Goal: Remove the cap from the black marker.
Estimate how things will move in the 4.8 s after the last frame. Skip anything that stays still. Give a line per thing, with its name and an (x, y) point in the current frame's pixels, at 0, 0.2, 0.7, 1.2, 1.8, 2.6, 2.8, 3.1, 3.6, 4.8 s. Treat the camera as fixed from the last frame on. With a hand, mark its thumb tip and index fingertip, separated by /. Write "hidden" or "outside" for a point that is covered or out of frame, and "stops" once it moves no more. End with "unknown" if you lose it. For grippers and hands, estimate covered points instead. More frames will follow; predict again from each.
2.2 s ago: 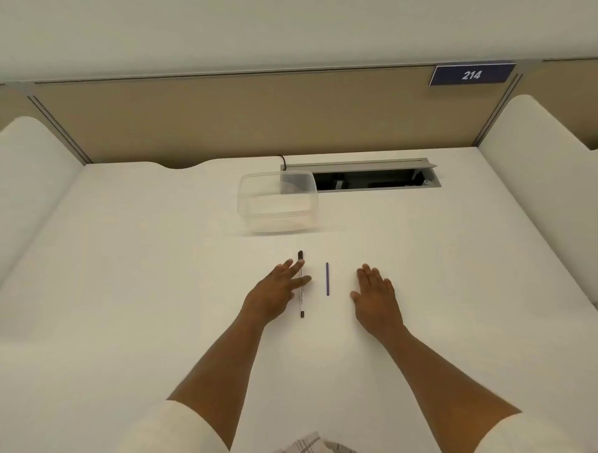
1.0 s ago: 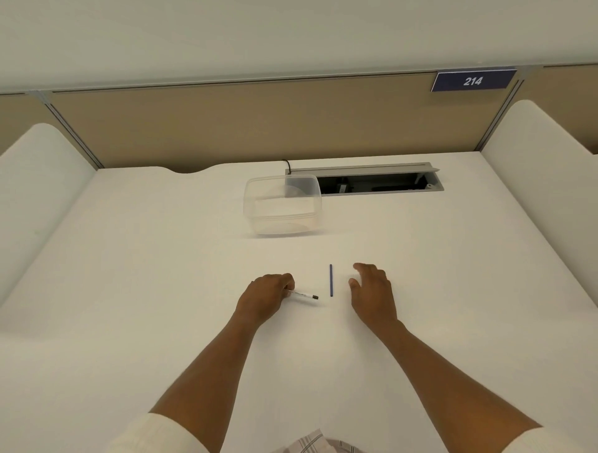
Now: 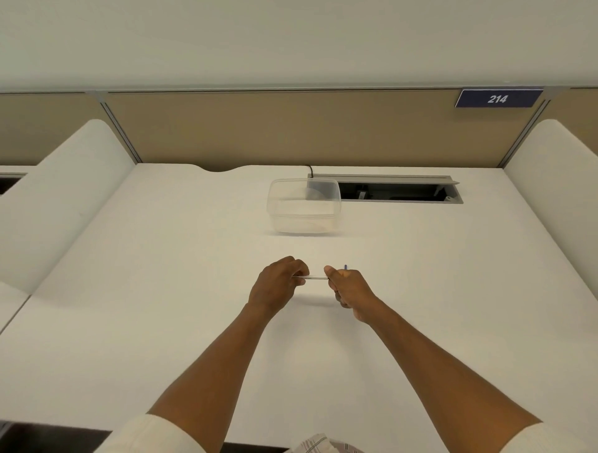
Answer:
left hand: (299, 280)/(304, 278) (300, 277)/(306, 276) (297, 284)/(301, 290) (294, 285)/(298, 288) (296, 286)/(299, 288) (296, 281)/(299, 284) stops
right hand: (326, 269)/(339, 284) (329, 268)/(340, 284) (325, 278)/(330, 291) (328, 274)/(329, 292) (323, 279)/(328, 296) (324, 274)/(327, 289) (321, 276)/(324, 281) (320, 278)/(321, 284) (321, 280)/(322, 283) (323, 276)/(323, 289)

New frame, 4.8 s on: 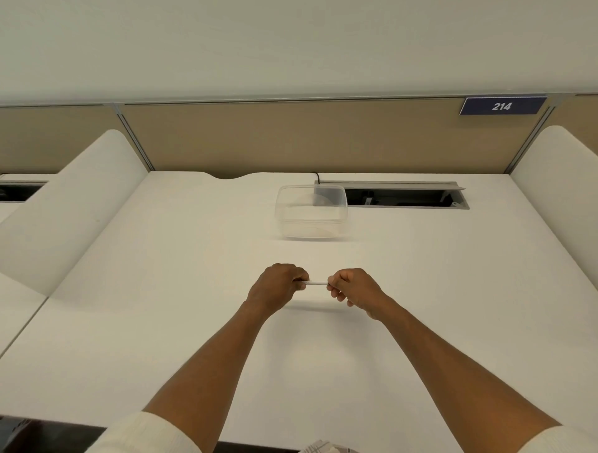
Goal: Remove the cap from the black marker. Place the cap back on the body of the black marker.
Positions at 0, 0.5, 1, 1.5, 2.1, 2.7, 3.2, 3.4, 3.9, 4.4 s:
white marker body with black tip: (308, 283) (312, 283) (312, 280) (310, 277) (311, 273) (310, 268) (312, 253) (315, 254) (285, 261) (285, 266)
short black marker cap: hidden hidden hidden hidden hidden hidden hidden hidden (362, 250) (336, 261)
left hand: (301, 284)/(305, 285) (304, 284)/(308, 285) (304, 281)/(308, 282) (301, 277)/(306, 280) (302, 272)/(307, 275) (299, 265)/(305, 271) (302, 252)/(307, 260) (304, 253)/(310, 262) (276, 261)/(282, 269) (280, 269)/(281, 273)
right hand: (330, 280)/(330, 292) (336, 282)/(334, 292) (332, 279)/(335, 284) (329, 274)/(333, 283) (326, 261)/(334, 283) (325, 260)/(334, 280) (328, 246)/(335, 264) (331, 248)/(338, 264) (369, 254)/(363, 256) (337, 270)/(332, 258)

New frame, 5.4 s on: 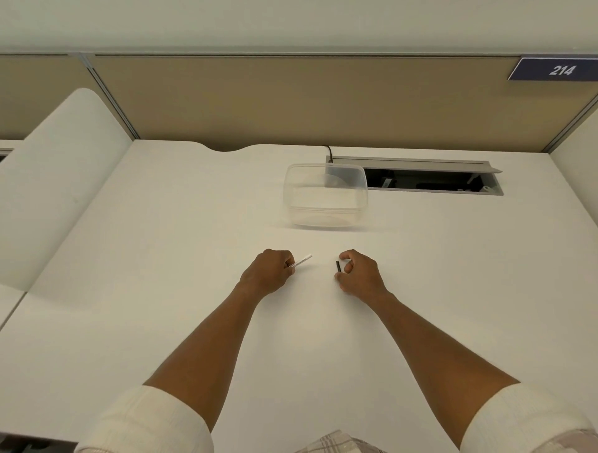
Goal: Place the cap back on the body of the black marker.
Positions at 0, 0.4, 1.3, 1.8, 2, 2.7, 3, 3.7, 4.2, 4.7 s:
white marker body with black tip: (293, 265) (293, 266) (296, 271) (305, 259) (315, 234) (312, 246) (314, 249) (319, 249) (327, 243) (327, 242)
left hand: (289, 268)/(289, 272) (287, 268)/(287, 272) (288, 269)/(294, 272) (304, 260)/(312, 252) (291, 251)/(290, 223) (296, 292)/(282, 251) (296, 292)/(282, 250) (296, 292)/(281, 251) (302, 284)/(300, 271) (311, 282)/(309, 280)
right hand: (341, 277)/(341, 262) (339, 273)/(342, 262) (341, 255)/(334, 261) (317, 272)/(321, 272) (322, 263)/(328, 261) (315, 271)/(317, 268) (315, 271)/(319, 270) (318, 271)/(323, 273) stops

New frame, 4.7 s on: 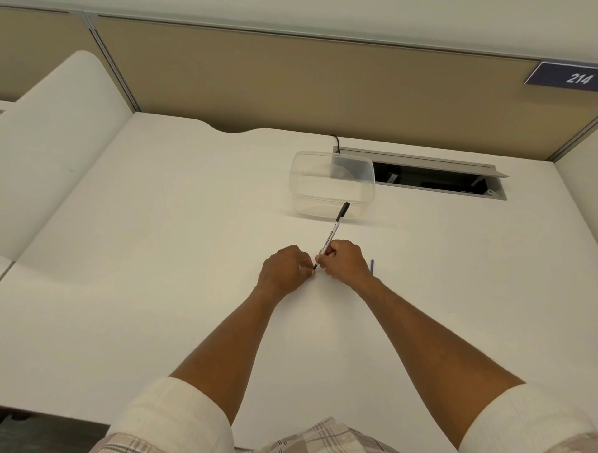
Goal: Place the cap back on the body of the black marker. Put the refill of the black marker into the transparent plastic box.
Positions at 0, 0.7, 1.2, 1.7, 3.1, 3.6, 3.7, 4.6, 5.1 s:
white marker body with black tip: (333, 233) (336, 227) (337, 227) (319, 261) (320, 268) stops
black refill: (315, 267) (313, 265) (299, 261) (293, 263) (303, 265) (306, 261) (308, 258) (340, 181) (327, 174)
left hand: (312, 272)/(310, 270) (310, 274)/(306, 273) (292, 274)/(290, 276) (286, 276)/(283, 278) (292, 273)/(290, 275) (297, 261)/(296, 264) (299, 259)/(299, 260) (294, 255)/(295, 232) (294, 255)/(289, 231)
right hand: (320, 259)/(327, 262) (321, 255)/(326, 258) (324, 259)/(331, 265) (322, 291)/(321, 294) (316, 272)/(320, 263) (319, 258)/(315, 260) (322, 255)/(316, 258) (357, 182)/(355, 185) (343, 175)/(342, 178)

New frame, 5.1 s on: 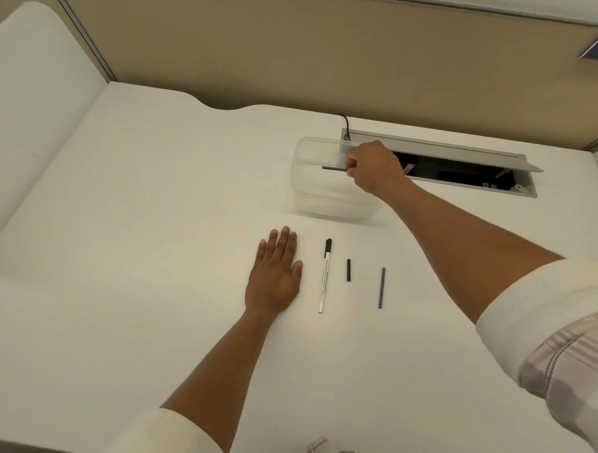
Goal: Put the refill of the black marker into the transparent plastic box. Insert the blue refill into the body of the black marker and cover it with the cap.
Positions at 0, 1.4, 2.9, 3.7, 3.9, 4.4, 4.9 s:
white marker body with black tip: (325, 276) (325, 276) (325, 276) (325, 276) (316, 280) (301, 299) (290, 305)
black refill: (336, 169) (333, 186) (338, 190) stops
left hand: (295, 261)/(289, 233) (295, 261)/(289, 233) (293, 288)/(289, 259) (312, 300)/(325, 292) (313, 301)/(322, 297) (318, 303)/(319, 303) (307, 304)/(309, 302)
right hand: (354, 168)/(352, 172) (345, 182)/(346, 183) (392, 295)/(402, 274) (395, 322)/(402, 296) (395, 321)/(402, 296) (383, 307)/(399, 299) (400, 305)/(396, 300)

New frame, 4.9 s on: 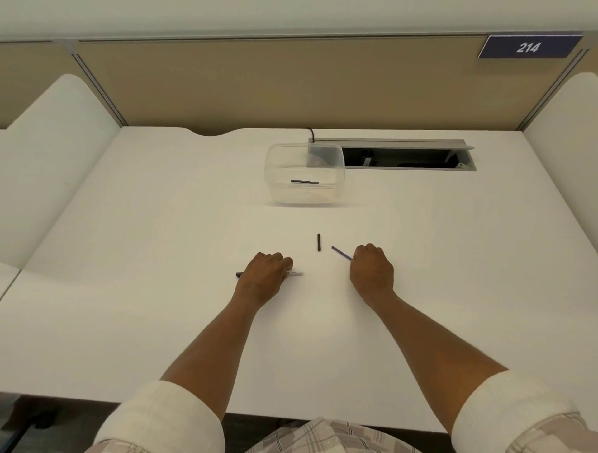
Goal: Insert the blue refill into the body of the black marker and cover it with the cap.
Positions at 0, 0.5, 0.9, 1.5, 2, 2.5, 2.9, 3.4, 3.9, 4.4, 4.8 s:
white marker body with black tip: (272, 274) (277, 263) (279, 263) (283, 260) (282, 253) (281, 242) (272, 238) (263, 243) (265, 245) (268, 250) (275, 254)
blue refill: (344, 254) (327, 252) (321, 259) (321, 257) (315, 246) (304, 233) hidden hidden hidden hidden hidden
left hand: (284, 268)/(286, 267) (286, 260)/(286, 259) (287, 260)/(287, 260) (294, 257)/(300, 255) (289, 252)/(292, 251) (288, 243)/(289, 241) (279, 238)/(280, 235) (274, 242)/(278, 240) (274, 244)/(278, 242) (277, 250)/(279, 248) (285, 253)/(288, 251)
right hand: (363, 263)/(360, 260) (344, 258)/(345, 260) (340, 261)/(341, 263) (334, 257)/(330, 261) (330, 245)/(328, 244) (330, 239)/(326, 234) (331, 244)/(328, 241) (321, 249)/(329, 247) (338, 243)/(335, 243) (330, 252)/(321, 250) (327, 253)/(316, 251)

